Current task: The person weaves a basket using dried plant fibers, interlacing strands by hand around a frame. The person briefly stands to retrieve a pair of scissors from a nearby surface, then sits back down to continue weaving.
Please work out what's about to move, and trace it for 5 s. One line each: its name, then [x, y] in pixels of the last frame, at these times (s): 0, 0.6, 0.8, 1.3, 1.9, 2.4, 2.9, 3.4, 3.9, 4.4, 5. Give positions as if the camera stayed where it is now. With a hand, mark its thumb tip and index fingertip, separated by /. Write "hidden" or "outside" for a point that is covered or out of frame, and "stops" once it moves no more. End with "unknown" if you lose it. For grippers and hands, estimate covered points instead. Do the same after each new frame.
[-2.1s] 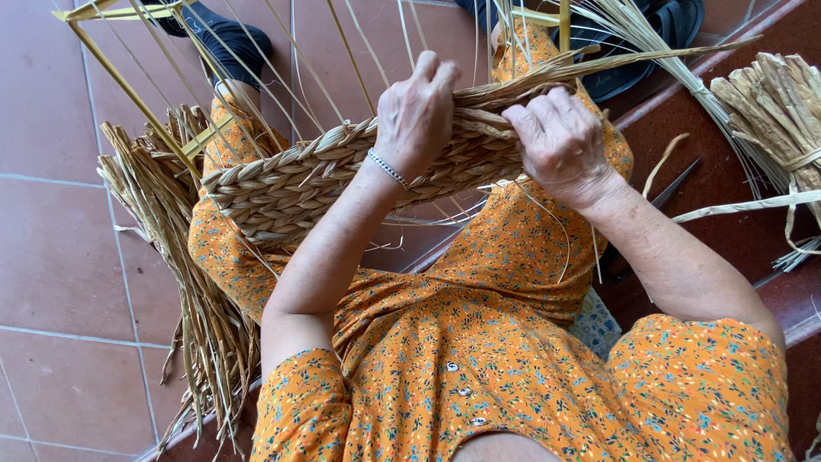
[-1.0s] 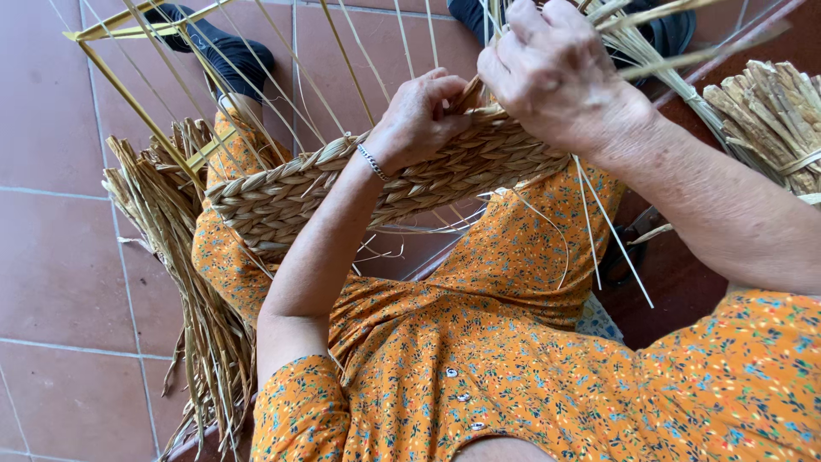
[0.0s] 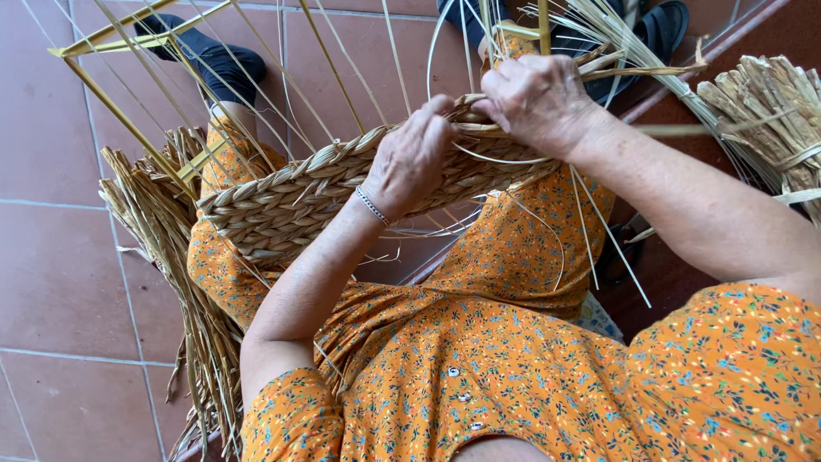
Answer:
left hand: [446, 135]/[449, 123] [421, 72]/[408, 12] [432, 75]/[395, 9] [461, 83]/[468, 73] [484, 88]/[479, 77] [468, 79]/[452, 75] [462, 70]/[466, 57] [480, 126]/[491, 75] [478, 107]/[474, 89] [472, 71]/[460, 63] [451, 65]/[461, 48]
right hand: [476, 108]/[502, 93] [689, 82]/[718, 46] [643, 98]/[668, 69] [512, 144]/[517, 124] [513, 82]/[514, 70] [488, 100]/[518, 91] [525, 115]/[528, 107] [523, 87]/[517, 71] [511, 77]/[519, 55] [517, 93]/[537, 89] [532, 117]/[533, 107]

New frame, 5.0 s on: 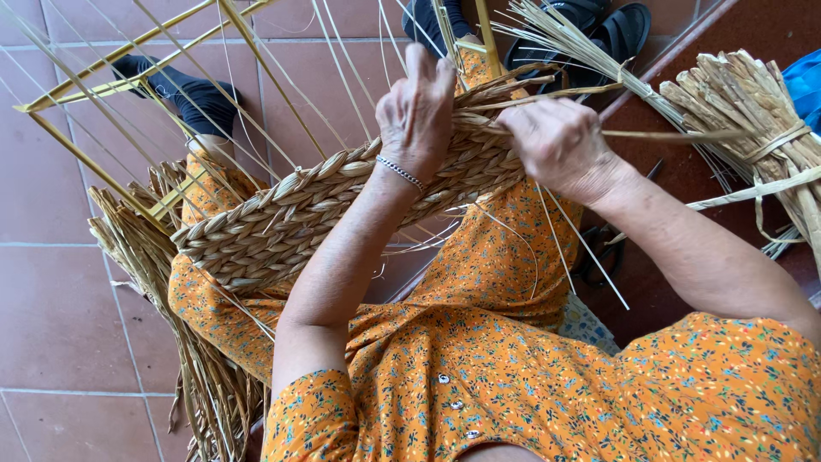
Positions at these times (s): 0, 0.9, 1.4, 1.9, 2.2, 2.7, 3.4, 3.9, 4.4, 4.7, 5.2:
woven basket on yellow frame: [336, 201] [341, 196] [332, 200] [334, 197] [329, 197] [335, 192] [334, 190] [335, 191] [341, 185] [334, 190] [336, 190]
left hand: [427, 81]/[435, 64] [474, 84]/[469, 65] [451, 90]/[436, 76] [454, 82]/[417, 45] [444, 107]/[466, 84] [460, 84]/[455, 86] [462, 89]/[459, 73] [455, 75]/[443, 54] [452, 64]/[442, 64] [434, 74]/[417, 72] [459, 88]/[451, 77]
right hand: [509, 126]/[508, 116] [507, 74]/[510, 60] [497, 93]/[515, 88] [500, 125]/[513, 87] [508, 129]/[513, 102] [539, 60]/[533, 52] [488, 72]/[492, 30] [496, 94]/[502, 95] [548, 60]/[551, 65] [467, 51]/[465, 58] [481, 44]/[479, 44]

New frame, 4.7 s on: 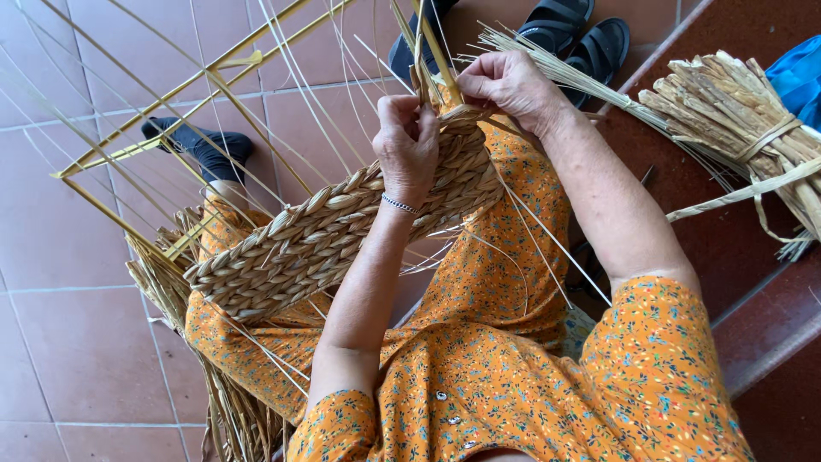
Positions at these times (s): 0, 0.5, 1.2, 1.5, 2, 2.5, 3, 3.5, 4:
woven basket on yellow frame: [346, 219] [347, 220] [345, 219] [345, 220] [345, 217] [338, 215] [323, 214] [323, 214] [309, 206]
tied bundle of thick dried stalks: [747, 131] [747, 131] [747, 131] [747, 131] [747, 131] [747, 131] [819, 177] outside [752, 190]
left hand: [428, 103]/[412, 104] [455, 114]/[446, 105] [450, 121]/[449, 89] [427, 161]/[432, 149] [411, 216]/[416, 208] [406, 216]/[413, 209] [394, 207]/[402, 201] [493, 170]/[495, 130] [499, 119]/[491, 115]
right hand: [459, 79]/[459, 85] [470, 72]/[467, 72] [465, 95]/[460, 93] [506, 71]/[502, 70] [565, 13]/[546, 35] [692, 66]/[699, 66] [682, 156]/[802, 69] [724, 164]/[794, 133] [636, 175]/[682, 139]

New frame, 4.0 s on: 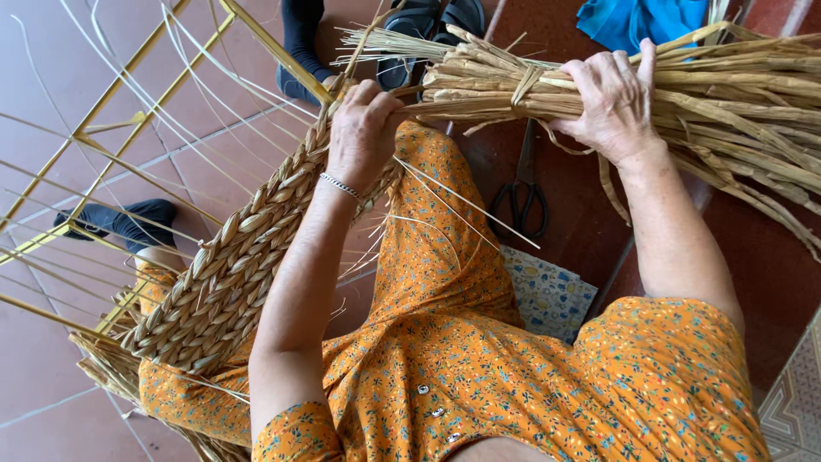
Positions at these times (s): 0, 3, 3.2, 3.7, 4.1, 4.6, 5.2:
woven basket on yellow frame: [250, 246] [280, 252] [282, 252] [282, 256] [281, 256] [284, 249] [284, 249]
tied bundle of thick dried stalks: [616, 96] [593, 43] stops
long dried fiber strand: hidden hidden [366, 22] outside [430, 10] [524, 34] [427, 240]
left hand: [404, 111]/[395, 109] [346, 106]/[352, 120] [345, 114]/[356, 115] [347, 124]/[362, 121] [357, 123]/[355, 118] [374, 127]/[343, 91] [352, 141]/[357, 127]

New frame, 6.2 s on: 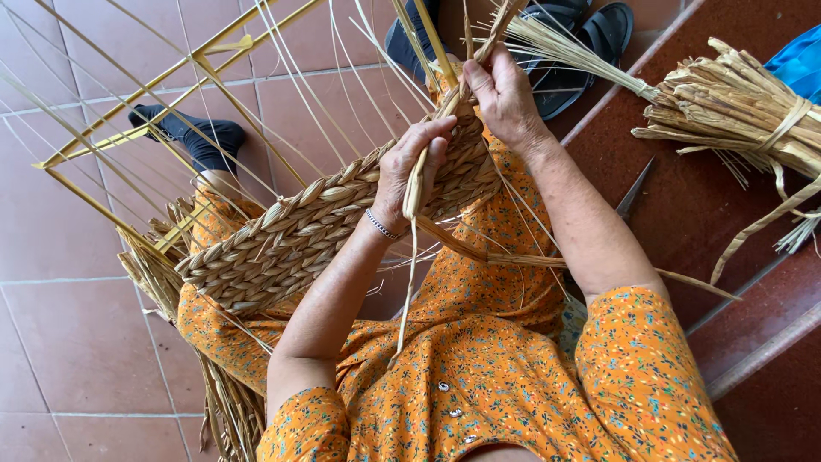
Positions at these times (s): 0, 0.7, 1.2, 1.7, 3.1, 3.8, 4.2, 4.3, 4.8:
woven basket on yellow frame: [333, 212] [333, 209] [343, 204] [342, 207] [345, 213] [352, 205] [349, 207] stops
long dried fiber strand: [475, 254] [481, 259] [482, 267] [479, 272] [525, 154] [316, 293] [293, 330] [263, 333] [283, 212]
left hand: [446, 142]/[452, 122] [432, 84]/[444, 61] [423, 93]/[436, 85] [462, 84]/[466, 48] [442, 113]/[434, 117] [369, 133]/[355, 93] [374, 184]/[374, 178] [349, 193]/[342, 186] [309, 195]/[302, 191]
right hand: [467, 63]/[468, 61] [467, 67]/[457, 84] [466, 74]/[446, 79] [470, 77]/[459, 65] [455, 93]/[445, 78] [428, 110]/[437, 102] [434, 76]/[453, 77] [435, 77]/[454, 65] [467, 110]/[445, 104]

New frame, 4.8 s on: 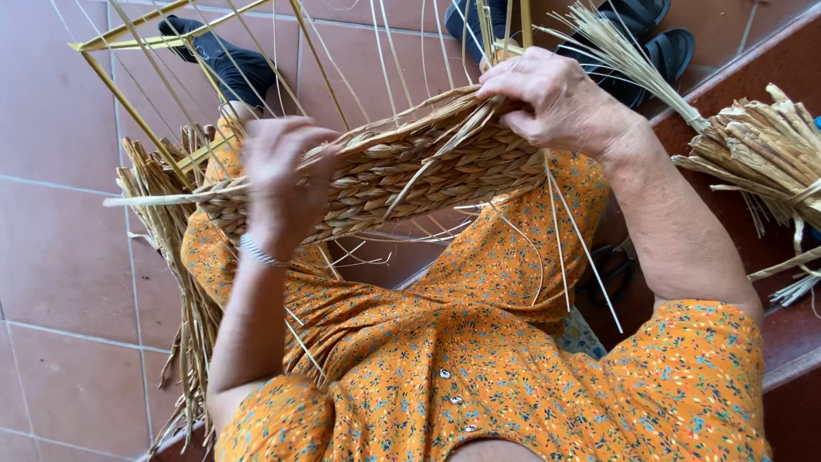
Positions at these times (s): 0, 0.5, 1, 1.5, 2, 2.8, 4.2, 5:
long dried fiber strand: [301, 163] [317, 191] [304, 218] [370, 256] [374, 251] [306, 136] [289, 160] [304, 194]
left hand: [332, 151]/[326, 145] [432, 175]/[430, 164] [471, 54]/[460, 62] [468, 125]/[469, 98] [433, 126]/[430, 117] [410, 118]/[416, 98] [395, 129]/[401, 110] [424, 108]/[415, 85]
right hand: [507, 103]/[487, 91] [496, 78]/[497, 73] [501, 90]/[488, 73] [471, 86]/[474, 81] [476, 80]/[482, 83] [475, 111]/[467, 92] [458, 84]/[464, 89] [461, 108]/[456, 96]

